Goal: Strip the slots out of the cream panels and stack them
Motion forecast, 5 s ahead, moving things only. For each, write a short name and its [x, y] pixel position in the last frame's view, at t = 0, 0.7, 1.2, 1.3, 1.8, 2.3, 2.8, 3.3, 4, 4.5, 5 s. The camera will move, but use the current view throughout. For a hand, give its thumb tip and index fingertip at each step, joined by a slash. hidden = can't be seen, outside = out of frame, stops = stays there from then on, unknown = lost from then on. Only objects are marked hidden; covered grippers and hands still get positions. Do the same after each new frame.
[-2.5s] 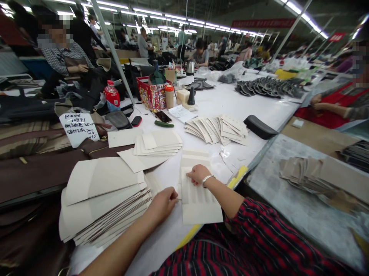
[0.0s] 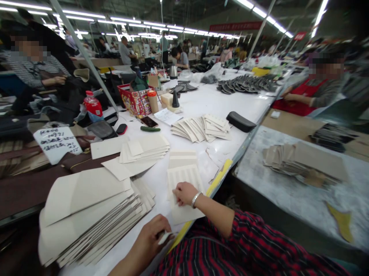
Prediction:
cream slotted panel: [186, 193] [185, 189] [201, 154] [203, 149] [214, 125] stops
cream slotted panel: [183, 163] [183, 163] [183, 163] [183, 165] [186, 177] [184, 193] [184, 193] [183, 193] [185, 193] [184, 192] [183, 189]
narrow cream strip: [164, 238] [247, 203] hidden hidden hidden hidden hidden hidden hidden hidden hidden
left hand: [173, 237]/[171, 241] [216, 228]/[216, 195] unknown
right hand: [172, 194]/[173, 201] [247, 207]/[248, 205] unknown

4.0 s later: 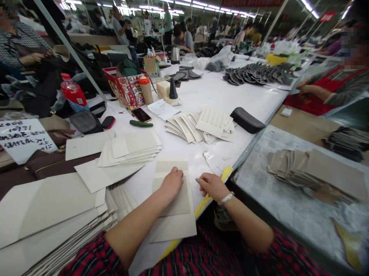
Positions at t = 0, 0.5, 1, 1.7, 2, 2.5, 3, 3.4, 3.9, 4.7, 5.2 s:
narrow cream strip: hidden hidden hidden [181, 205] [183, 224] [238, 221] hidden hidden hidden hidden hidden
bunch of cream strips: hidden hidden hidden hidden hidden hidden hidden hidden hidden [174, 242] [177, 200]
left hand: [181, 179]/[182, 178] [183, 178]/[182, 178] [177, 202]/[179, 185] [176, 214]/[179, 185] [177, 212]/[185, 189] [172, 185]/[175, 181] [174, 181]/[175, 178] [176, 180]/[176, 180] [170, 204]/[172, 186] [167, 200]/[170, 183] [168, 179]/[168, 178]
right hand: [199, 180]/[200, 186] [185, 180]/[187, 182] [184, 179]/[184, 176] [184, 228]/[184, 228] [184, 255]/[184, 254] [242, 207]/[243, 205] [178, 178]/[180, 185] [177, 179]/[179, 184] [175, 182]/[173, 177] [178, 237]/[174, 238] [174, 178]/[177, 178]

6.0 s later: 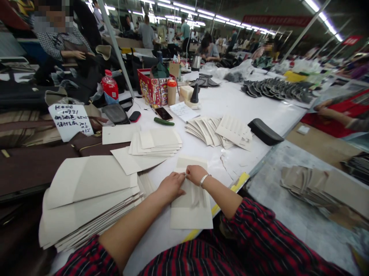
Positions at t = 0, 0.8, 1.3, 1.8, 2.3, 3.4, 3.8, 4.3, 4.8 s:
bunch of cream strips: [196, 195] [195, 207] [193, 198] [196, 200] [192, 195] hidden hidden hidden hidden
left hand: [184, 193]/[187, 178] [179, 179]/[183, 174] [182, 173]/[182, 173] [179, 189]/[181, 179] [177, 197]/[179, 175] [173, 178]/[176, 174] stops
right hand: [187, 177]/[188, 175] [191, 180]/[193, 188] [186, 174]/[188, 173] [185, 173]/[187, 170] [179, 178]/[180, 178] [252, 212]/[255, 214] [177, 171]/[183, 179] [175, 173]/[183, 179] [177, 174]/[183, 179]

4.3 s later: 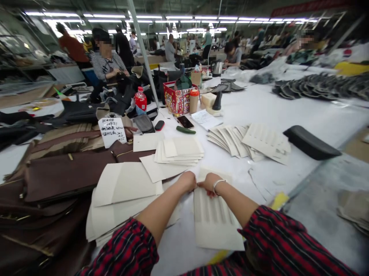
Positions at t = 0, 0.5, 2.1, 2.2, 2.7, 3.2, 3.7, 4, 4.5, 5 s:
cream slotted panel: [216, 213] [215, 212] [215, 210] [214, 212] [209, 210] [228, 172] [263, 139] stops
cream slotted panel: [216, 174] [216, 174] [216, 174] [216, 174] [216, 174] [216, 174] [216, 200] [213, 210] stops
narrow cream strip: hidden hidden [190, 264] [192, 256] [246, 240] [290, 212] [304, 248] hidden hidden hidden
left hand: [196, 189]/[197, 188] [196, 189]/[197, 189] outside outside unknown
right hand: [198, 186]/[207, 193] [201, 188]/[207, 194] [201, 187]/[207, 195] [200, 201]/[203, 199] [245, 243]/[248, 241] [281, 210]/[278, 205] [305, 249]/[306, 243] [278, 220]/[272, 219] [234, 192]/[232, 188] outside

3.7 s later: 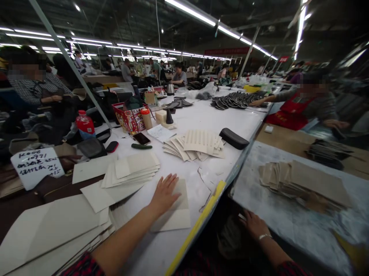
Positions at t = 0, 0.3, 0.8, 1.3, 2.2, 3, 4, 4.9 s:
cream slotted panel: [171, 205] [171, 216] stops
narrow cream strip: hidden hidden hidden [190, 245] [192, 206] hidden hidden hidden
left hand: [179, 192]/[179, 178] [177, 216]/[176, 201] [184, 214]/[184, 194] [180, 219]/[182, 195] [178, 189]/[179, 189] [175, 209]/[177, 194] [168, 193]/[171, 189] [172, 191]/[173, 189]
right hand: [242, 218]/[243, 213] [214, 202]/[212, 204] [184, 191]/[184, 189] [198, 267]/[198, 262] [183, 187]/[186, 187] [177, 192]/[179, 192] [239, 219]/[243, 215] [176, 190]/[177, 194]

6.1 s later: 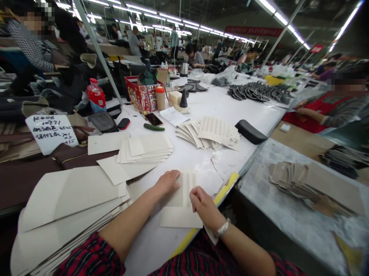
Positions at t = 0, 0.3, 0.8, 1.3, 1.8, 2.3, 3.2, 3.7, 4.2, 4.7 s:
bunch of cream strips: hidden hidden hidden hidden hidden [179, 191] [183, 194] [183, 204] [183, 210] [182, 193]
left hand: [179, 186]/[182, 175] [178, 175]/[179, 173] [179, 177]/[180, 173] [175, 193]/[177, 179] [172, 203]/[177, 180] [172, 176]/[174, 173] [169, 193]/[172, 181] [167, 204]/[171, 178] [164, 180]/[167, 176] [168, 176]/[168, 175]
right hand: [192, 196]/[190, 198] [183, 173]/[186, 174] [184, 173]/[185, 175] [179, 180]/[179, 178] [173, 259]/[171, 256] [177, 174]/[180, 176] [174, 175]/[174, 170] [172, 188]/[171, 188] [173, 188]/[176, 191] [172, 175]/[175, 174]

